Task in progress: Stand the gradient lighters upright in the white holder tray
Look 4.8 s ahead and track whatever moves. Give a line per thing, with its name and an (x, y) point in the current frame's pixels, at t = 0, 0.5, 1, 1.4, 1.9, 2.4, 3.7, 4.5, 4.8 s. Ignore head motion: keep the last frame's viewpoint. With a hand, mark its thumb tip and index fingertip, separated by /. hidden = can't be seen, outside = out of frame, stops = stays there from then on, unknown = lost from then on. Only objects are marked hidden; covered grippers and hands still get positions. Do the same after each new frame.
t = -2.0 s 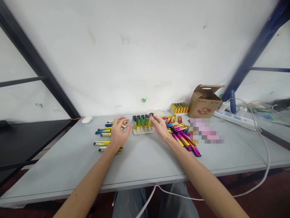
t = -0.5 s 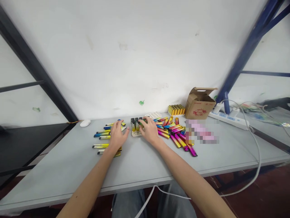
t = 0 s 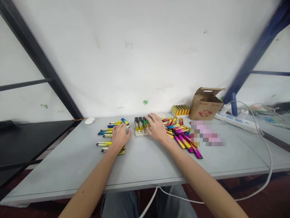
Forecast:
silver-yellow gradient lighter: (127, 128) (127, 129) (128, 128) (128, 130) (129, 131) (136, 126) (158, 125) stops
left hand: (128, 129)/(128, 125) (125, 129)/(127, 128) (127, 130)/(129, 126) (130, 131)/(131, 127) (130, 131)/(129, 130) (135, 126)/(133, 127) (131, 125)/(133, 126) (128, 131)/(129, 129) (128, 131)/(129, 128)
right hand: (149, 124)/(145, 117) (158, 123)/(156, 119) (156, 123)/(153, 119) (156, 123)/(154, 118) (155, 124)/(154, 119) (145, 130)/(143, 126) (158, 119)/(158, 123) stops

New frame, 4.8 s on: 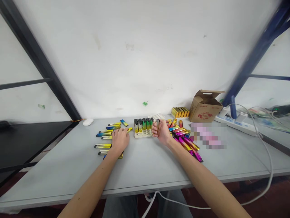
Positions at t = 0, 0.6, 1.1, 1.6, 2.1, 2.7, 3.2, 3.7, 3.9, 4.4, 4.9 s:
silver-yellow gradient lighter: (158, 127) (157, 127) (155, 129) (156, 127) (153, 126) (144, 128) stops
silver-yellow gradient lighter: (129, 130) (129, 130) (129, 130) (129, 127) (129, 126) (125, 124) (126, 126) (129, 129) (128, 130) (132, 124) (151, 125)
left hand: (127, 133)/(129, 130) (127, 134)/(129, 130) (125, 133)/(128, 128) (126, 131)/(127, 127) (128, 127)/(127, 122) (129, 123)/(124, 120) (130, 128)/(130, 125) (125, 132)/(128, 127) (125, 134)/(128, 127) (131, 125)/(126, 118) (140, 132)/(134, 121)
right hand: (158, 120)/(157, 126) (157, 122)/(156, 125) (154, 123)/(153, 128) (156, 121)/(154, 127) (153, 119)/(151, 122) (147, 127)/(146, 124) (148, 128)/(146, 123) (148, 129)/(143, 122) (148, 129)/(144, 122) (145, 131)/(142, 121) (147, 127)/(146, 128)

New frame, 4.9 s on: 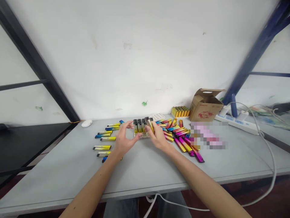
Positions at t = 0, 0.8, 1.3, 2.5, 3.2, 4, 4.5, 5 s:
silver-yellow gradient lighter: (151, 126) (158, 123) (158, 125) (159, 125) (156, 126) (149, 127) stops
silver-yellow gradient lighter: (113, 129) (113, 129) (113, 129) (113, 129) (113, 129) (113, 129) (113, 129) (120, 131)
left hand: (140, 132)/(133, 122) (129, 128)/(130, 127) (132, 131)/(133, 131) (133, 131)/(133, 131) (132, 131)/(133, 130) (131, 132)/(132, 131) (128, 131)/(128, 129) (125, 129)/(117, 122)
right hand: (147, 128)/(146, 129) (154, 125)/(153, 120) (158, 116)/(157, 125) (159, 122)/(160, 127) (157, 120)/(154, 122) (151, 127)/(149, 124) (154, 127)/(149, 123) (156, 130)/(152, 117)

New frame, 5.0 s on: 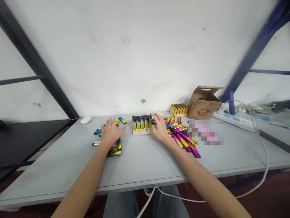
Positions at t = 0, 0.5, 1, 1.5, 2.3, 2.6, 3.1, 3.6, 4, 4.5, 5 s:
silver-yellow gradient lighter: (118, 127) (125, 128) (124, 127) (142, 128) (142, 126) (141, 127) (131, 126) (132, 132) (133, 133) (134, 133) (137, 130)
left hand: (124, 126)/(116, 119) (127, 130)/(126, 124) (128, 129)/(121, 118) (142, 136)/(139, 119) (141, 133)/(141, 128) (142, 133)/(144, 132) (135, 124)/(136, 124) (132, 123)/(133, 131) (134, 128)/(134, 132) (134, 126)/(135, 132) (137, 125)/(140, 128)
right hand: (154, 126)/(150, 114) (154, 125)/(150, 116) (154, 124)/(151, 116) (141, 128)/(138, 127) (144, 123)/(143, 124) (140, 129)/(139, 124) (158, 115)/(154, 117) (157, 116)/(153, 117) (157, 117)/(153, 117) (156, 117)/(153, 117) (151, 120)/(147, 123)

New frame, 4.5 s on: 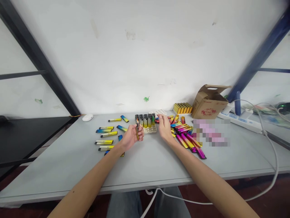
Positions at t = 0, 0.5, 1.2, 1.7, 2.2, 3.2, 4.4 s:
silver-yellow gradient lighter: (137, 132) (140, 129) (149, 123) (154, 122) stops
silver-yellow gradient lighter: (115, 120) (115, 120) (115, 120) (115, 120) (119, 122) (124, 125) (153, 126)
left hand: (138, 125)/(138, 131) (141, 124)/(144, 127) (147, 130)/(149, 131) (134, 126)/(135, 124) (128, 123)/(122, 118) (129, 126)/(123, 125) (141, 132)/(138, 115)
right hand: (161, 116)/(157, 116) (156, 119)/(151, 122) (151, 120)/(152, 117) (156, 120)/(155, 117) (157, 120)/(156, 113) (153, 127)/(155, 119) (150, 122)/(151, 122)

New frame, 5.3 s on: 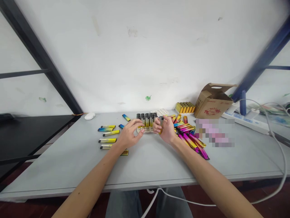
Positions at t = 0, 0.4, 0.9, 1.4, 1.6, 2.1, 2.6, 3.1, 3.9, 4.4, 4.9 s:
silver-yellow gradient lighter: (161, 125) (163, 123) (148, 127) (135, 123) (136, 125) (136, 128) (135, 128) (135, 128) (139, 127) (145, 130) (146, 123)
left hand: (143, 130)/(144, 127) (142, 129)/(144, 128) (148, 133)/(150, 130) (141, 122)/(140, 122) (137, 119)/(142, 122) (135, 119)/(137, 126) (135, 122)/(136, 127) (136, 123)/(137, 127) (138, 122)/(143, 125) (149, 128)/(149, 128) (137, 121)/(139, 121)
right hand: (161, 115)/(161, 124) (162, 116)/(162, 123) (145, 129)/(144, 128) (157, 117)/(151, 120) (156, 118)/(150, 120) (156, 118)/(150, 120) (156, 118)/(150, 121) (156, 118)/(150, 121) (162, 116)/(156, 120) (148, 124)/(147, 124) (150, 121)/(151, 120)

